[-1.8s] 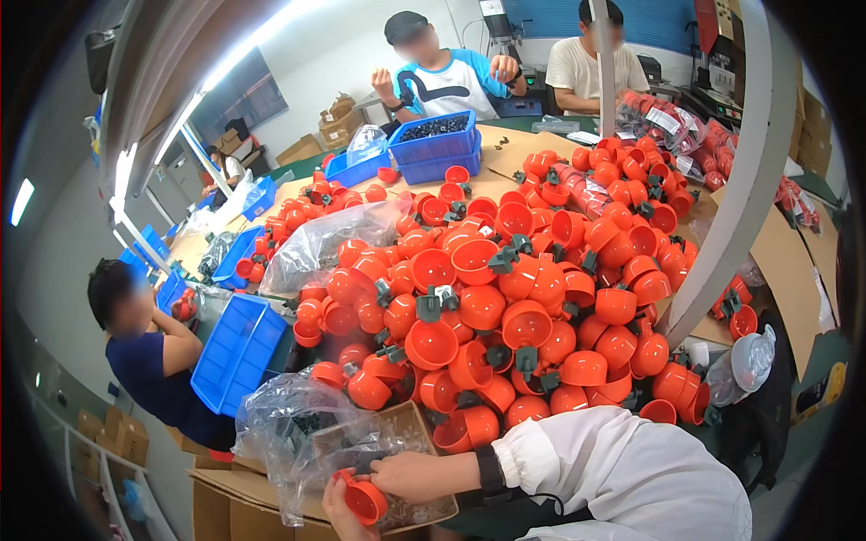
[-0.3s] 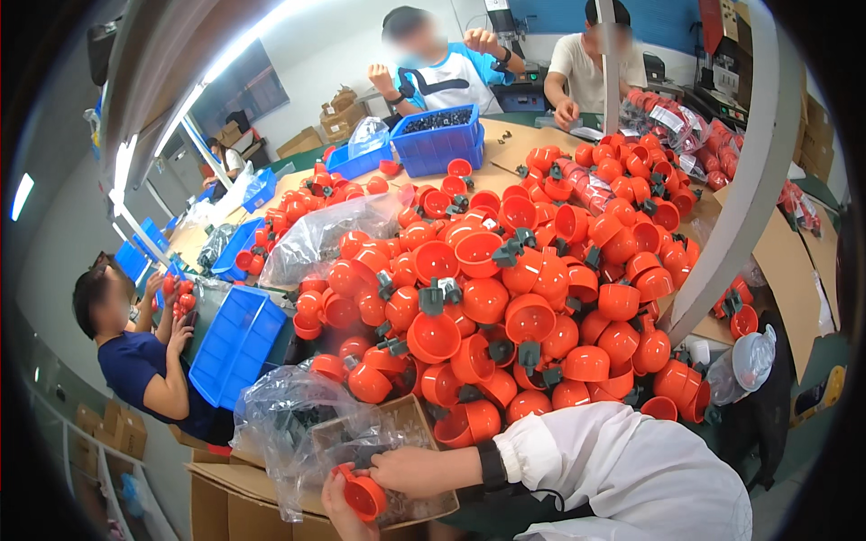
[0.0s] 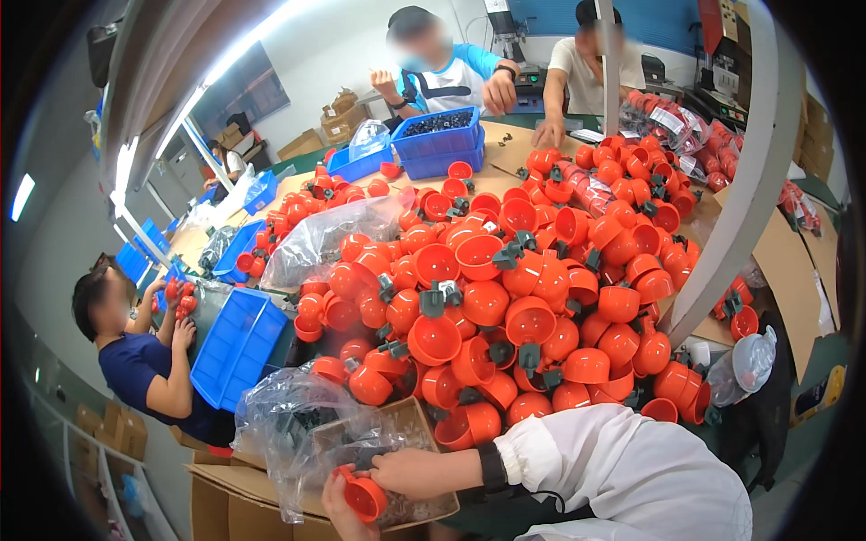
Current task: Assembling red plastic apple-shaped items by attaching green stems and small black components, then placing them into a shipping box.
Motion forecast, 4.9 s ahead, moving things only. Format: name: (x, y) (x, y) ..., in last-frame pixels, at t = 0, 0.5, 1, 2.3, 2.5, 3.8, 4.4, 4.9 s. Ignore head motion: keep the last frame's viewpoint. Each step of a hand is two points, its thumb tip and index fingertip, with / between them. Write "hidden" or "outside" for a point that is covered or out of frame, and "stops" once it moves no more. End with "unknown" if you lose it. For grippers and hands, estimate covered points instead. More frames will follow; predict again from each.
red plastic cup: (363, 496) (364, 499) (365, 499) (365, 509) (371, 514) (370, 515) (369, 513) (354, 510)
left hand: (334, 477)/(346, 468) (331, 478)/(344, 471) (331, 478)/(347, 471) (334, 488)/(347, 477) (341, 495)/(351, 481) (336, 505)/(343, 484) (338, 501)/(342, 481) (317, 500)/(322, 470)
right hand: (405, 490)/(386, 479) (406, 491)/(384, 479) (407, 489)/(383, 479) (426, 484)/(420, 478) (406, 468)/(393, 460) (384, 456)/(372, 445) (381, 457)/(363, 448) (383, 460)/(334, 442)

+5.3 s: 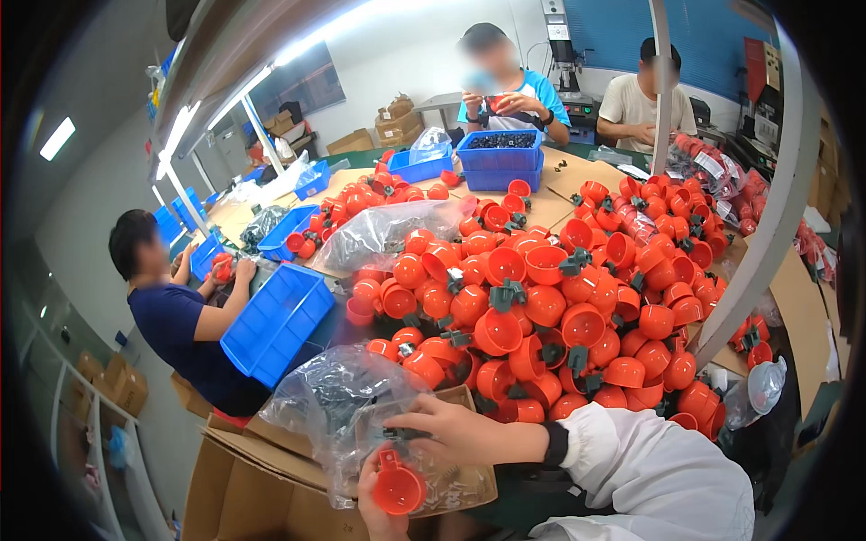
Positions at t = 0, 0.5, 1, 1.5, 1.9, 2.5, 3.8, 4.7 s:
red plastic cup: (396, 488) (431, 485) (434, 475) (432, 477) (398, 481) (404, 480) (421, 482) (411, 480)
dark green plastic clip: hidden (437, 417) (433, 438) (438, 435) (475, 440) hidden (467, 442) (455, 433)
left hand: (367, 473)/(384, 444) (410, 484)/(415, 453) (397, 459)/(432, 444) (398, 464)/(428, 448) (362, 476)/(386, 454) (370, 471)/(395, 451) (388, 470)/(416, 448) (376, 470)/(411, 450)
right hand: (422, 450)/(390, 427) (437, 430)/(412, 401) (453, 441)/(416, 435) (459, 438)/(422, 434) (460, 451)/(465, 447) (488, 443)/(491, 440) (442, 452)/(432, 441) (428, 447)/(419, 435)

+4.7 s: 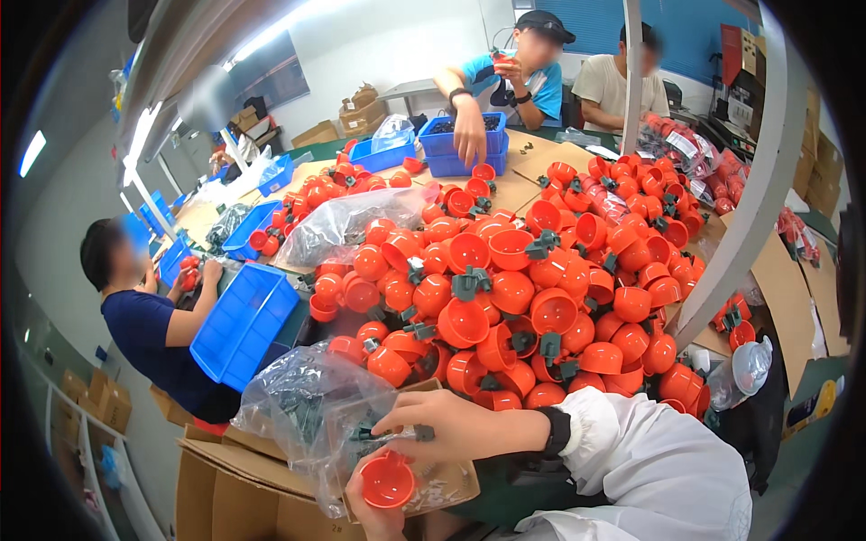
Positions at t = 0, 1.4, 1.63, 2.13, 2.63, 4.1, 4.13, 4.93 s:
dark green plastic clip: (424, 433) (411, 429) (409, 433) (409, 436) (406, 439) hidden hidden (391, 449)
left hand: (348, 474)/(383, 450) (365, 464)/(398, 441) (363, 467)/(399, 443) (365, 466)/(401, 446) (365, 466)/(397, 444) (343, 470)/(376, 459) (343, 470)/(376, 459) (411, 480)/(381, 450)
right hand: (396, 449)/(387, 436) (429, 443)/(396, 426) (428, 448)/(395, 429) (427, 447)/(393, 432) (426, 450)/(391, 434) (417, 481)/(387, 470) (416, 481)/(387, 471) (421, 475)/(396, 460)

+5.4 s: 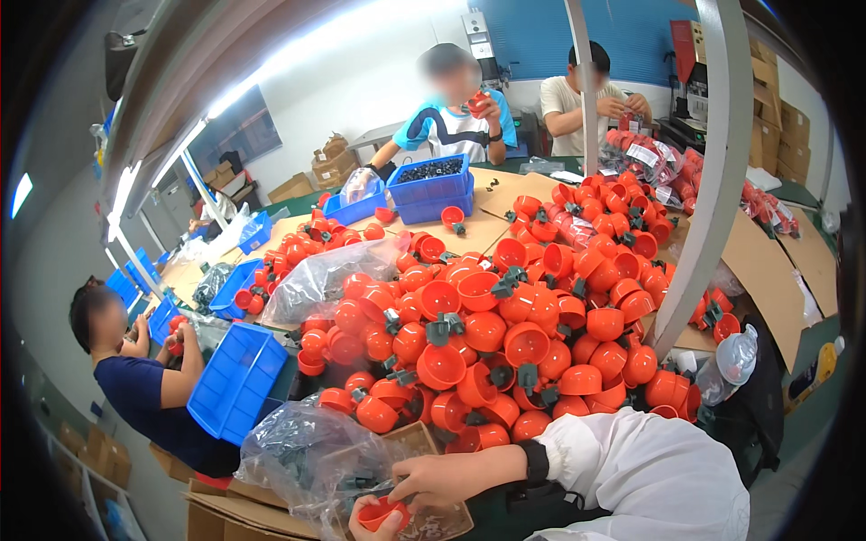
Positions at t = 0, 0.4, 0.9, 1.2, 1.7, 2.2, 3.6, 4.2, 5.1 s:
red plastic cup: (383, 517) (382, 517) (381, 511) (383, 512) (375, 513) (380, 513) (476, 313) stops
dark green plastic clip: (383, 488) (382, 489) (380, 486) (380, 485) (375, 485) (378, 482) (441, 329) stops
left hand: (389, 511)/(379, 503) (388, 508)/(379, 502) (392, 504)/(379, 492) (396, 506)/(379, 489) (389, 507)/(371, 503) (390, 505)/(376, 498) (392, 496)/(399, 487) outside outside
right hand: (416, 511)/(394, 502) (408, 507)/(386, 498) (408, 501)/(390, 493) (408, 504)/(389, 497) (400, 504)/(382, 496) (405, 504)/(391, 499) (429, 509)/(412, 500) (435, 506)/(422, 498) (443, 510)/(426, 505)

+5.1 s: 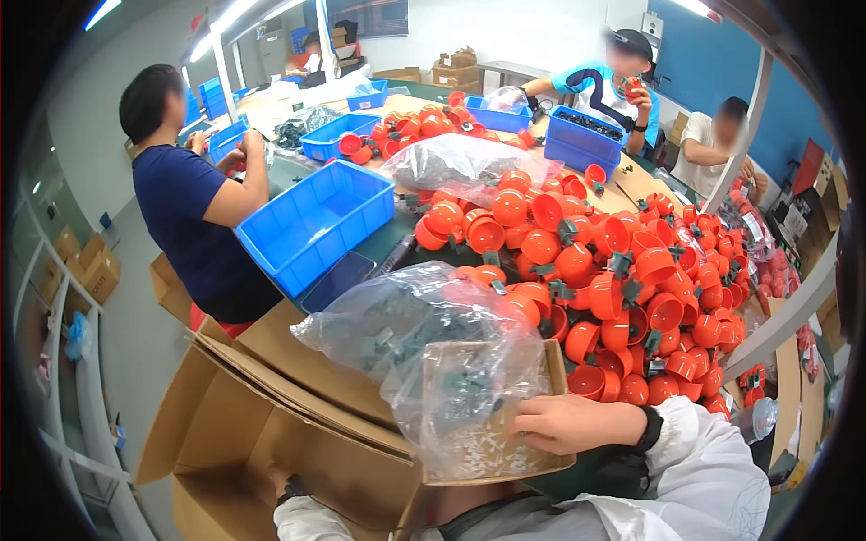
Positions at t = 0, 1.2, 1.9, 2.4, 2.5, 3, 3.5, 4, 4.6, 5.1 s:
flat cardboard divider sheet: (332, 480) (268, 455) (286, 518) (272, 493) (265, 482) (301, 533) (260, 521) (226, 524) (325, 486) (304, 429)
left hand: (287, 460)/(276, 459) (337, 393)/(319, 385) (284, 427)/(264, 423) (188, 408)/(181, 389) (173, 412)/(162, 390) (215, 452)/(214, 437) (163, 442)/(156, 423) (274, 424)/(263, 411) (388, 433)/(363, 408) (378, 423)/(380, 413)
right hand: (528, 443)/(515, 432) (541, 442)/(529, 428) (521, 428)/(517, 419) (520, 423)/(518, 417) (519, 425)/(518, 419) (516, 423)/(516, 416) (519, 422)/(517, 416) (518, 423)/(515, 415) (525, 420)/(524, 415) (524, 419)/(523, 415)

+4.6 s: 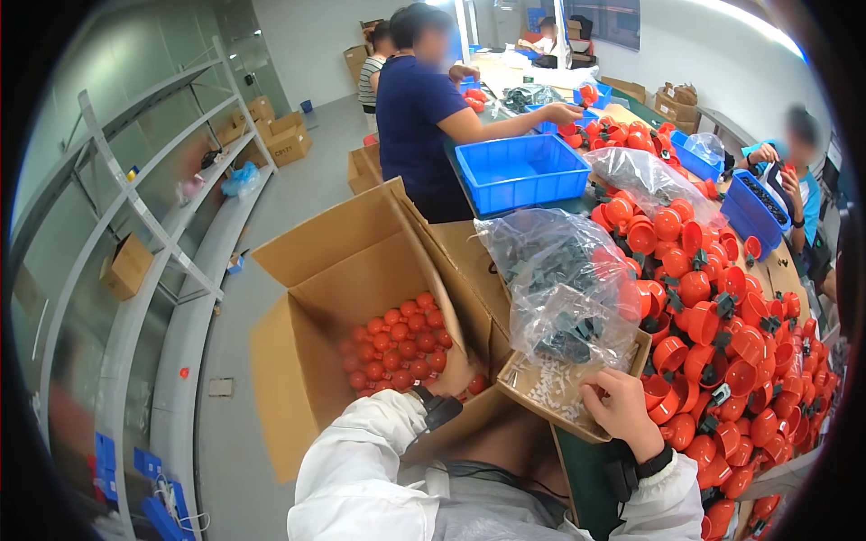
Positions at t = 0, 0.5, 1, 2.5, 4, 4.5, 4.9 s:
flat cardboard divider sheet: (436, 298) (432, 292) (436, 284) (445, 253) stops
left hand: (475, 360)/(470, 329) (470, 356)/(477, 349) (478, 354)/(477, 329) (560, 334)/(555, 341) (512, 351)/(500, 348) (469, 362)/(453, 357) (446, 365)/(429, 360)
right hand: (587, 389)/(589, 386) (587, 390)/(589, 386) (591, 390)/(591, 387) (575, 407)/(582, 404) (571, 412)/(578, 407) stops

